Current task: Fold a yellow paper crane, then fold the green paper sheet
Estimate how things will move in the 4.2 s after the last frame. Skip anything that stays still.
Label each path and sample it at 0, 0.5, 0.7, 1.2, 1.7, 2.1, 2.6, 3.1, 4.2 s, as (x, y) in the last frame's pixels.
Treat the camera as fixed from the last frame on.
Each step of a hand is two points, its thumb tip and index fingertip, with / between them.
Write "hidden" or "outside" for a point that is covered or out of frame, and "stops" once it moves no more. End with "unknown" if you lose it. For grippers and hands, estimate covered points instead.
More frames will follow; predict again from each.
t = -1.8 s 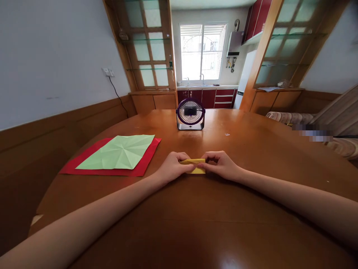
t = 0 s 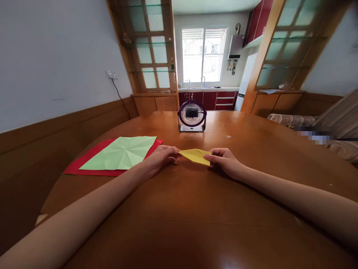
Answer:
left hand: (179, 151)/(180, 157) (185, 158)/(188, 151) (186, 157)/(187, 151) (186, 158)/(186, 154) (186, 157)/(184, 153) (187, 158)/(188, 146) (188, 158)/(189, 152) (189, 154)/(187, 159) (194, 161)/(193, 165)

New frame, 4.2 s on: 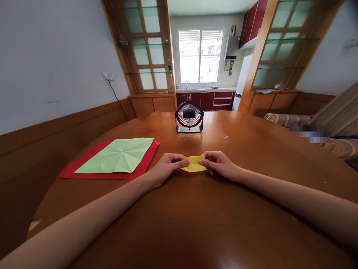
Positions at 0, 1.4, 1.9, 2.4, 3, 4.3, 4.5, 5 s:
yellow paper crane: (194, 163) (192, 166) (193, 167) (194, 162) (197, 153) (195, 162) (195, 162) (194, 158)
left hand: (191, 162)/(190, 166) (194, 169)/(193, 169) (194, 170)/(193, 171) (189, 165)/(184, 168) (182, 154)/(180, 160) (190, 162)/(186, 158) (192, 162)/(188, 159) (190, 157)/(187, 155)
right hand: (199, 161)/(201, 165) (199, 165)/(202, 168) (199, 166)/(205, 169) (202, 161)/(208, 165) (207, 152)/(211, 157) (202, 161)/(198, 163) (200, 164)/(197, 163) (202, 159)/(200, 161)

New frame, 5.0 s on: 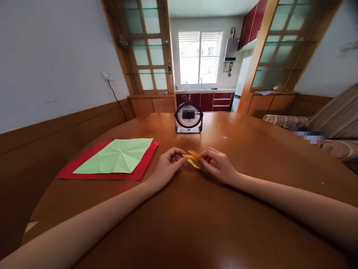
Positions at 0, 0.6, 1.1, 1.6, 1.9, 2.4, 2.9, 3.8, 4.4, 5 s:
yellow paper crane: (194, 159) (197, 155) (198, 159) (193, 159) (193, 160) (189, 157) (190, 158) (186, 154) (189, 155) (190, 155)
left hand: (190, 158)/(186, 156) (183, 153)/(178, 153) (184, 162)/(187, 163) (192, 163)/(190, 153) (194, 163)/(192, 160) (186, 156)/(181, 151) (182, 153)/(180, 152) (183, 158)/(185, 157) (185, 163)/(189, 161) (187, 167)/(191, 158)
right hand: (201, 160)/(199, 162) (205, 155)/(204, 155) (204, 157)/(206, 159) (200, 163)/(200, 163) (199, 162)/(199, 167) (199, 160)/(197, 164) (200, 161)/(201, 160) (201, 164)/(190, 151) (198, 169)/(189, 161) (199, 167)/(188, 161)

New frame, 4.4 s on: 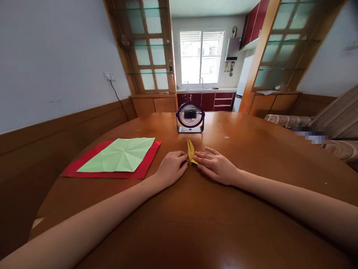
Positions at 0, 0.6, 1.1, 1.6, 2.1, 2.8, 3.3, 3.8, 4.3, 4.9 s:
left hand: (188, 162)/(191, 160) (189, 166)/(192, 157) (189, 166)/(192, 158) (188, 166)/(191, 158) (189, 169)/(181, 157) (188, 162)/(178, 150) (185, 156)/(184, 144) (187, 156)/(192, 149) (188, 157)/(192, 152) (185, 154)/(186, 153)
right hand: (200, 168)/(191, 160) (201, 166)/(190, 160) (202, 166)/(191, 162) (201, 166)/(193, 166) (204, 165)/(202, 169) (209, 154)/(215, 167) (210, 147)/(208, 149) (203, 142)/(199, 139) (196, 154)/(195, 150) (198, 153)/(197, 152)

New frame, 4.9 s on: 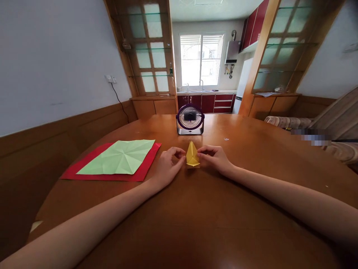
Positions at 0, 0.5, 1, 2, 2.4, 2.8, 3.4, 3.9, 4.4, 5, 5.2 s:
yellow paper crane: (192, 157) (192, 157) (192, 159) (191, 157) (191, 159) (190, 161) (189, 165) (191, 164) stops
left hand: (184, 157)/(185, 155) (188, 159)/(187, 158) (189, 160)/(186, 160) (185, 158)/(185, 157) (187, 161)/(187, 159) (188, 160)/(188, 161) (185, 161)/(185, 166) (189, 161)/(186, 167) (192, 163)/(189, 166) stops
right hand: (197, 156)/(197, 155) (197, 156)/(197, 154) (196, 157)/(195, 156) (197, 155)/(197, 155) (196, 159)/(193, 160) (196, 165)/(190, 164) (194, 167)/(191, 166) (194, 165)/(192, 163) stops

